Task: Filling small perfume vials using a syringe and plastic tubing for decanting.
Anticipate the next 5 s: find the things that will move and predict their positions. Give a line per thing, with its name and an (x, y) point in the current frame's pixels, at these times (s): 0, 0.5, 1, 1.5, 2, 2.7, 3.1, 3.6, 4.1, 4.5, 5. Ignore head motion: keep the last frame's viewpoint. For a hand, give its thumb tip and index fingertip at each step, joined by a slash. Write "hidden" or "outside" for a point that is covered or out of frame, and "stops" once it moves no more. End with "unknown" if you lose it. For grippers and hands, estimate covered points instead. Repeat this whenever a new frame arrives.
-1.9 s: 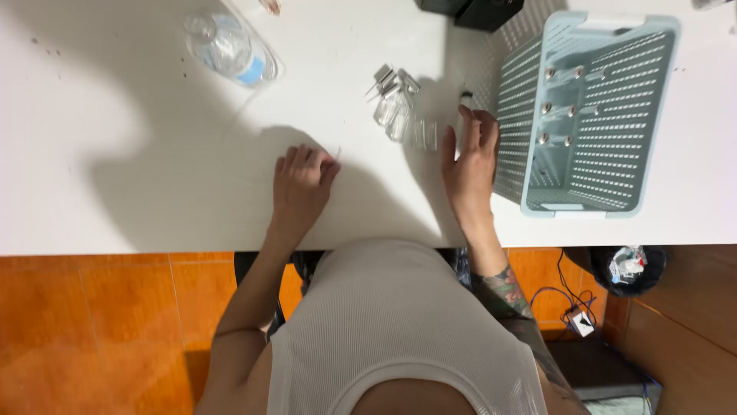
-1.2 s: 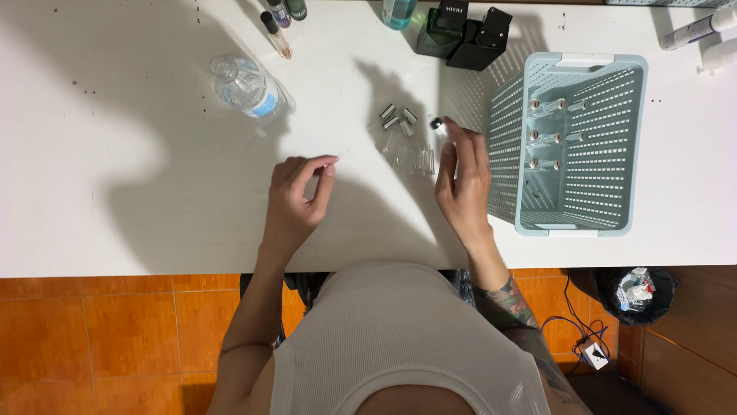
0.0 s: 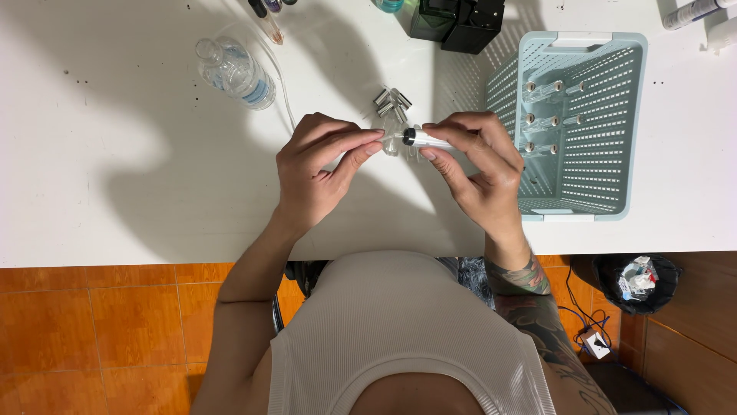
clear plastic syringe with white plunger: (433, 139) (431, 151) (426, 159) (421, 164) (422, 163) (424, 168) (423, 172) (423, 176) (425, 177) (435, 157) (362, 147)
clear plastic tubing with blue clamp: (289, 115) (284, 120) (286, 131) (284, 133) (295, 123) (293, 122) (294, 123) (294, 129) (292, 135) (301, 132) (269, 137)
left hand: (370, 143)/(377, 132) (369, 147)/(376, 140) (371, 155)/(376, 151) (365, 156)/(372, 154) (365, 154)/(372, 158) (360, 155)/(370, 160) (369, 163)/(372, 160) (365, 163)/(375, 167) (369, 160)/(376, 166) (375, 178)/(343, 146) (308, 138)/(339, 125)
right hand: (426, 142)/(429, 130) (422, 152)/(422, 136) (415, 159)/(417, 144) (411, 163)/(410, 149) (414, 162)/(414, 149) (408, 167)/(412, 154) (409, 168)/(410, 162) (413, 173)/(412, 161) (416, 176)/(415, 162) (418, 167)/(427, 137) (389, 174)/(399, 150)

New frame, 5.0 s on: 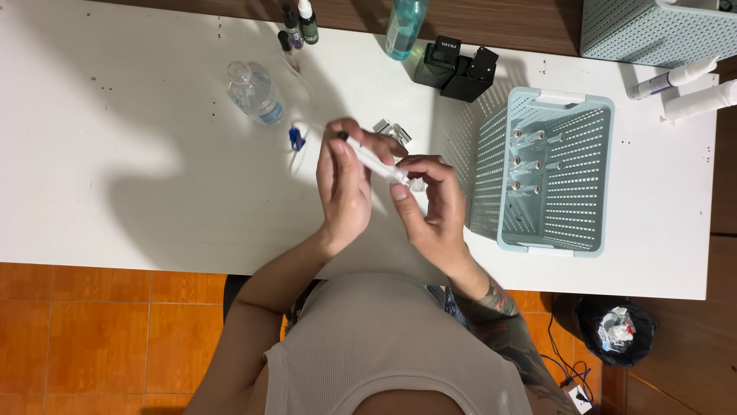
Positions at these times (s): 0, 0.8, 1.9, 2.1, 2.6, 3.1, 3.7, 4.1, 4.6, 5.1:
clear plastic syringe with white plunger: (375, 161) (382, 140) (382, 152) (382, 154) (383, 155) (385, 157) (460, 181) (479, 171) (471, 172) (466, 174)
clear plastic tubing with blue clamp: (296, 143) (301, 115) (302, 126) (301, 127) (310, 129) (315, 131) (341, 176) (354, 178) (350, 180) (344, 177)
left hand: (331, 146)/(358, 139) (336, 130)/(389, 126) (341, 136)/(388, 141) (341, 138)/(388, 144) (345, 138)/(388, 145) (346, 139)/(389, 146) (414, 175)/(429, 143) (358, 182)/(355, 140) (370, 182)/(385, 171) (365, 180)/(372, 158)
right hand: (397, 187)/(408, 166) (406, 186)/(416, 183) (403, 195)/(414, 196) (401, 197)/(412, 198) (401, 199)/(414, 201) (406, 203)/(418, 205) (451, 188)/(471, 174) (477, 178)/(486, 162) (466, 179)/(476, 164) (460, 181)/(468, 165)

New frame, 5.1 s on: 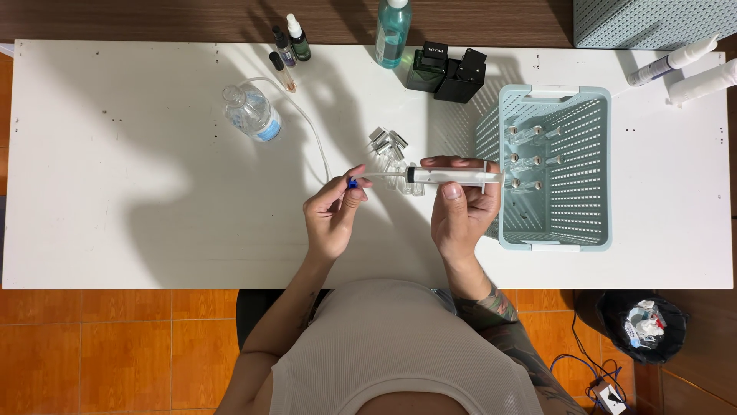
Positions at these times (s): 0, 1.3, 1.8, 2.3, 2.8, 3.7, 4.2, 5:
clear plastic syringe with white plunger: (454, 176) (406, 193) (371, 181) stops
clear plastic tubing with blue clamp: (336, 188) (327, 191) (288, 178) (297, 166) (298, 157) stops
left hand: (358, 188)/(364, 167) (371, 220)/(371, 171) (337, 178)/(370, 166) (343, 171)/(373, 167) (338, 165)/(369, 163) (335, 158)/(367, 159) stops
right hand: (448, 183)/(456, 167) (400, 201)/(416, 192) (401, 200)/(408, 195) (386, 207)/(398, 205) (384, 206)/(396, 206) (390, 210)/(400, 211) stops

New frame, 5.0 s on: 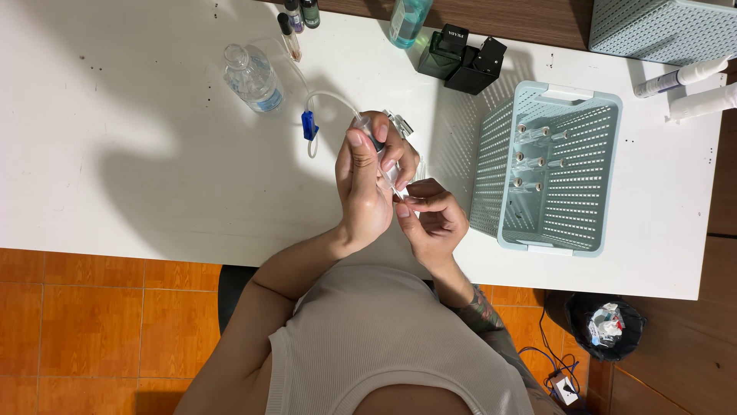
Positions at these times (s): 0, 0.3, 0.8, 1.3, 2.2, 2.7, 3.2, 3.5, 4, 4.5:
clear plastic tubing with blue clamp: (310, 131) (310, 132) (309, 132) (304, 132) (302, 130) (302, 130) (302, 130) (301, 128) stops
left hand: (352, 136)/(386, 142) (351, 136)/(385, 141) (348, 136)/(382, 142) (343, 136)/(378, 140) (340, 132)/(373, 137) (339, 133)/(371, 137) (338, 131)/(371, 136) (332, 128)/(366, 136) (326, 124)/(360, 133) (326, 122)/(358, 131)
right hand: (401, 204)/(411, 205) (398, 205)/(410, 207) (397, 208)/(407, 209) (396, 211)/(407, 213) (394, 213)/(404, 215) (394, 213)/(405, 215) (394, 214)/(405, 218) (393, 217)/(403, 219) (394, 218)/(403, 221) (396, 222)/(404, 225)

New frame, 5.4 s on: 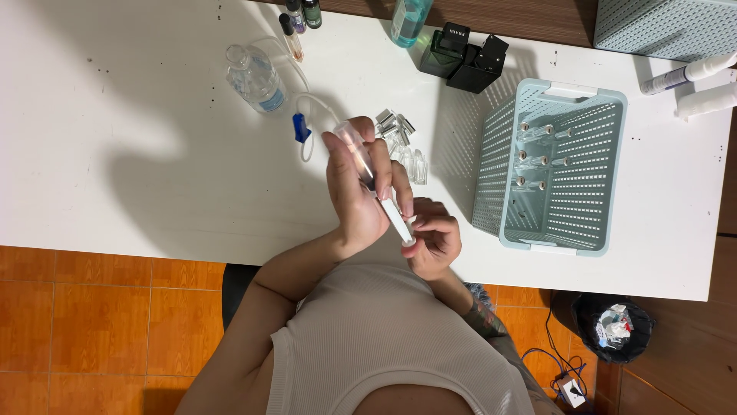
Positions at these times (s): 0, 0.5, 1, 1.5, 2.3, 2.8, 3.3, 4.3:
clear plastic syringe with white plunger: (378, 188) (383, 188) (386, 186) (387, 183) (390, 183) stops
clear plastic tubing with blue clamp: (302, 133) (313, 133) (315, 134) (319, 133) (324, 136) (322, 137) (324, 139) (327, 142)
left hand: (322, 145)/(369, 139) (334, 141)/(377, 147) (338, 144)/(381, 154) (341, 147)/(385, 159) (348, 153)/(389, 167) (348, 157)/(390, 169) (352, 161)/(395, 172) (358, 165)/(399, 178)
right hand: (409, 251)/(419, 228) (406, 244)/(420, 209) (409, 239)/(420, 207) (410, 238)/(414, 200) (410, 225)/(418, 203) (412, 223)/(416, 205) (413, 219)/(416, 204) (411, 212)/(415, 200)

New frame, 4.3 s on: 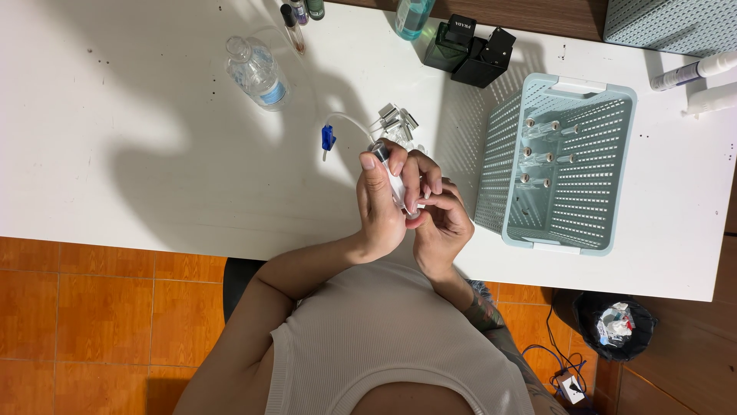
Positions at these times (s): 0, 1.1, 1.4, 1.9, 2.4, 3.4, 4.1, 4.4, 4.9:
clear plastic syringe with white plunger: (396, 183) (395, 185) (395, 186) (391, 180) (387, 179) (380, 182) (386, 177) stops
left hand: (359, 163)/(402, 177) (360, 164)/(404, 178) (358, 167)/(403, 179) (358, 165)/(399, 172) (353, 166)/(394, 175) (341, 160)/(381, 176) (344, 151)/(384, 168) stops
right hand: (414, 211)/(418, 198) (412, 210)/(418, 205) (410, 211)/(418, 208) (408, 209)/(418, 203) (405, 220)/(405, 214) (411, 227)/(397, 221) (418, 226)/(403, 220) stops

